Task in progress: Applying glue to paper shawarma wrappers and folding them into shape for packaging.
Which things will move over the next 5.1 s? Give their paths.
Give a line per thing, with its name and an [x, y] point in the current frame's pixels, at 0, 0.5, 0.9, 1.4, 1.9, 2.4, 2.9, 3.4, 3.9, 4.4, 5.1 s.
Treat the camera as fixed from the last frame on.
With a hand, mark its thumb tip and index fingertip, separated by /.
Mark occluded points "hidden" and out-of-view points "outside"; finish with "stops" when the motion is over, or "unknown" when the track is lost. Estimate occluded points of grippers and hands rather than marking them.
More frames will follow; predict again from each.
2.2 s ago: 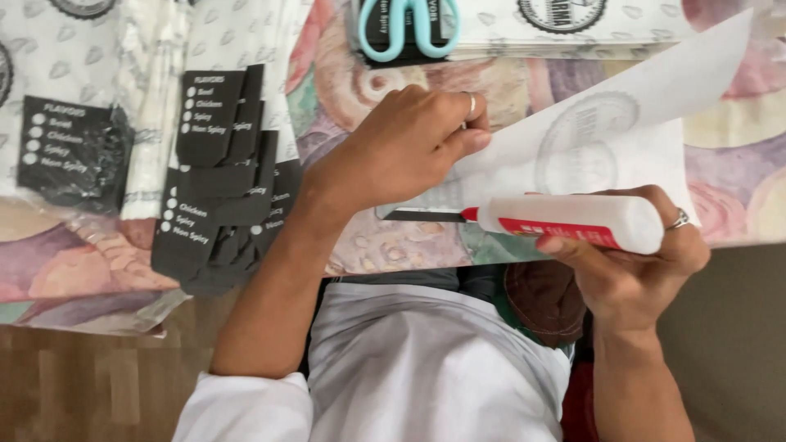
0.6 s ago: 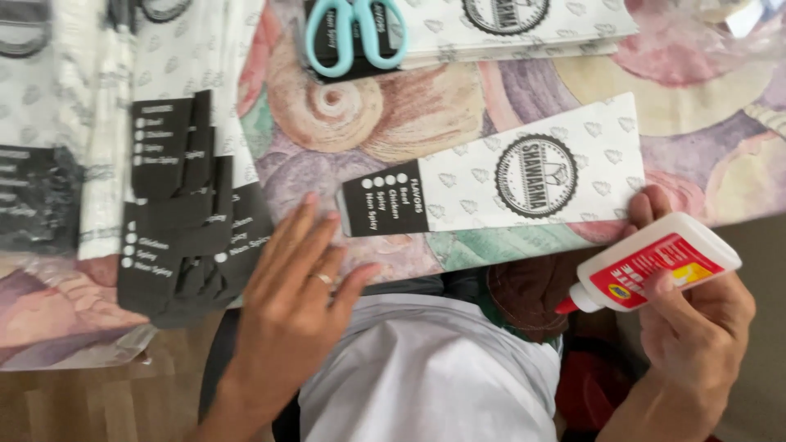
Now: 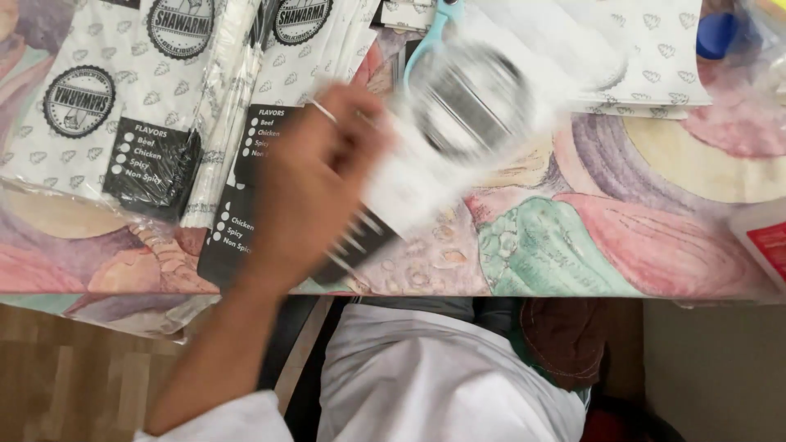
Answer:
white glue bottle: [735, 287] [770, 231] outside stops
paper shawarma wrapper: [436, 141] [303, 76] [306, 68] [299, 75] [292, 82] stops
paper shawarma wrapper: [614, 61] [614, 61] [556, 70] [580, 220] [596, 224] [600, 224] [598, 224] [598, 224] [599, 224] [584, 227] [584, 229]
left hand: [385, 136]/[385, 123] [261, 98]/[304, 34] [335, 66]/[303, 26] [351, 78]/[330, 22] [494, 253]/[503, 244] [497, 249]/[498, 247] [500, 244]/[506, 250] [513, 249]/[507, 252] [500, 253]/[509, 251] [561, 215]/[561, 232] [494, 221]/[521, 178]

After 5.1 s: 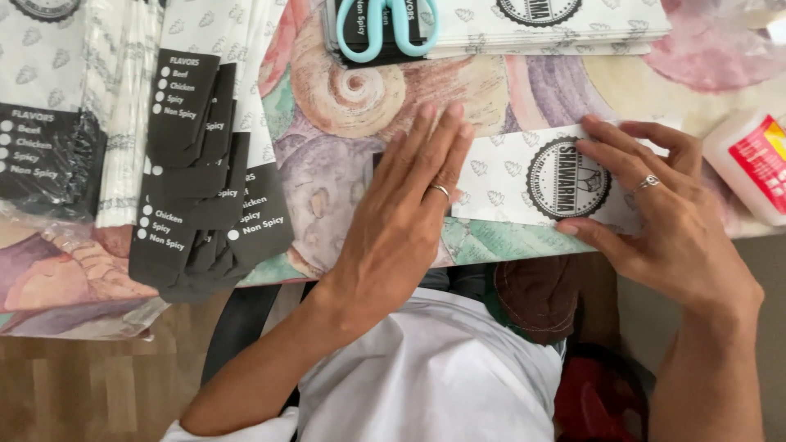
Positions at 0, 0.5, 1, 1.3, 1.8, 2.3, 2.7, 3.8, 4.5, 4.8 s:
white glue bottle: [752, 165] [752, 165] [752, 165] [752, 165] [752, 165] outside outside [783, 250] [692, 241] [546, 236]
paper shawarma wrapper: [534, 179] [516, 181] [511, 184] [514, 183] [516, 183] [510, 187] [507, 186] [515, 181] [509, 180] [512, 167]
left hand: [448, 181]/[471, 129] [435, 221]/[432, 160] [430, 218]/[468, 179] [420, 221]/[467, 185] [439, 213]/[458, 189] [443, 233]/[449, 204] [429, 228]/[437, 210] [424, 183]/[420, 180] [415, 172]/[407, 181] [413, 161]/[408, 168]
right hand: [562, 233]/[584, 145] [443, 285]/[465, 159] [552, 253]/[619, 124] [580, 224]/[658, 100] [691, 241]/[708, 199] outside outside outside [691, 239]/[735, 264] [540, 238]/[595, 264]

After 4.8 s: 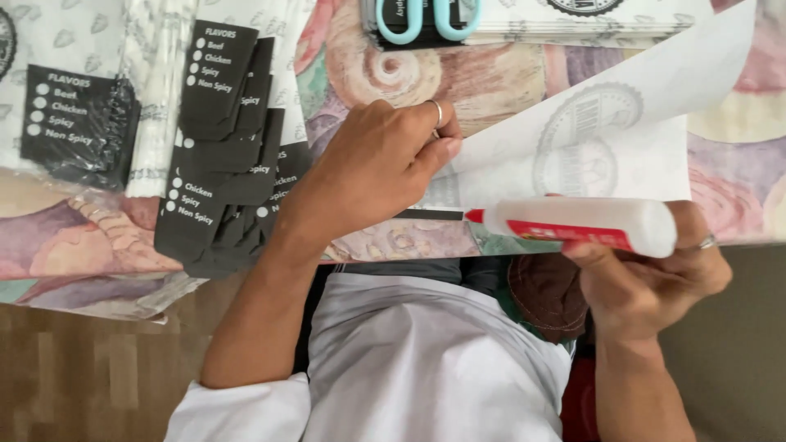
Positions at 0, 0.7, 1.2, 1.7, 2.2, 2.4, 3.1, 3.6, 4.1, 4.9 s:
white glue bottle: [580, 226] [672, 236] [650, 272] hidden hidden hidden outside stops
paper shawarma wrapper: [553, 153] [540, 169] [544, 171] [524, 163] outside outside outside outside stops
paper shawarma wrapper: [547, 15] [547, 15] [547, 15] [547, 15] [547, 15] [547, 15] [547, 15] [547, 15] outside [545, 173]
left hand: [450, 144]/[443, 150] [460, 208]/[452, 184] [452, 246]/[471, 204] [473, 241]/[450, 224] [202, 18]/outside [211, 44]/outside outside outside [295, 7]/outside [423, 87]/[434, 75]
right hand: [571, 229]/[628, 257] [718, 272]/[717, 231] [648, 288]/[646, 230] unknown

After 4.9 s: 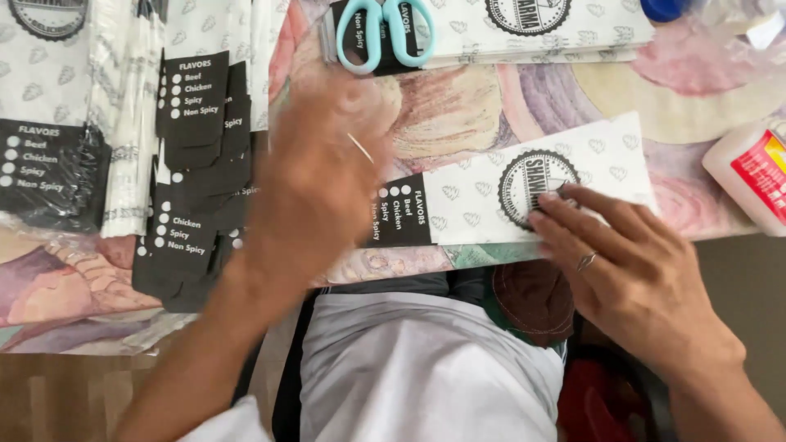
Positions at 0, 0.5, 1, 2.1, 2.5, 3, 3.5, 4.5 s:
left hand: [379, 125]/[387, 114] [443, 240]/[448, 236] [415, 242]/[420, 238] [425, 253]/[447, 240] [403, 246]/[409, 257] [442, 214]/[427, 219] [390, 222]/[415, 161] [447, 228]/[474, 206]
right hand: [549, 244]/[528, 220] [606, 245]/[600, 234] [606, 243]/[602, 238] [512, 246]/[512, 228] [531, 245]/[524, 171] [532, 247]/[527, 169] [529, 248]/[527, 164] [567, 246]/[605, 158]

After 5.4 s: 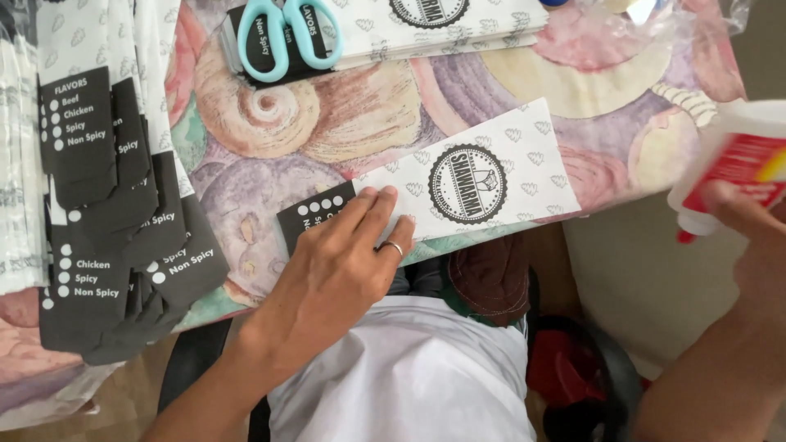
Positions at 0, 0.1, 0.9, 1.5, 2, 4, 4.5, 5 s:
white glue bottle: [734, 166] [718, 190] [666, 208] [545, 223] [387, 247] hidden hidden hidden
paper shawarma wrapper: [434, 194] [433, 190] [443, 185] [434, 185] [426, 167] [418, 208] [95, 50] [90, 49]
left hand: [388, 233]/[402, 224] [391, 216]/[396, 218] [385, 191]/[378, 188] [382, 170]/[359, 194] [377, 156]/[346, 179] [419, 234]/[433, 222] [45, 33]/[56, 9] [141, 12]/[83, 3]
right hand: [706, 188]/[745, 144] [731, 203]/[740, 166] [647, 220]/[725, 197] [541, 224]/[617, 213] [386, 261]/[430, 249] unknown

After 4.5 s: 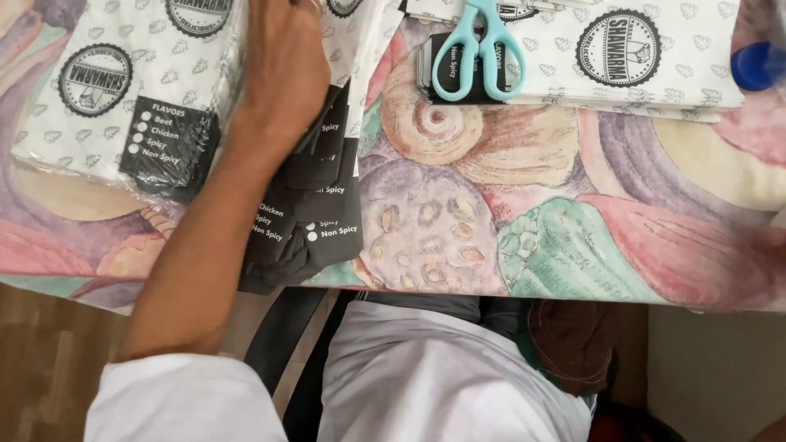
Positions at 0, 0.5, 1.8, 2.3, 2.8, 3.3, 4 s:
paper shawarma wrapper: [583, 54] [583, 54] [591, 229] stops
left hand: [299, 29]/[313, 14] [371, 28]/[326, 12] [509, 255]/[516, 252] [490, 254]/[504, 252] [501, 249]/[508, 251] [501, 255]/[518, 259] [477, 236]/[476, 221]

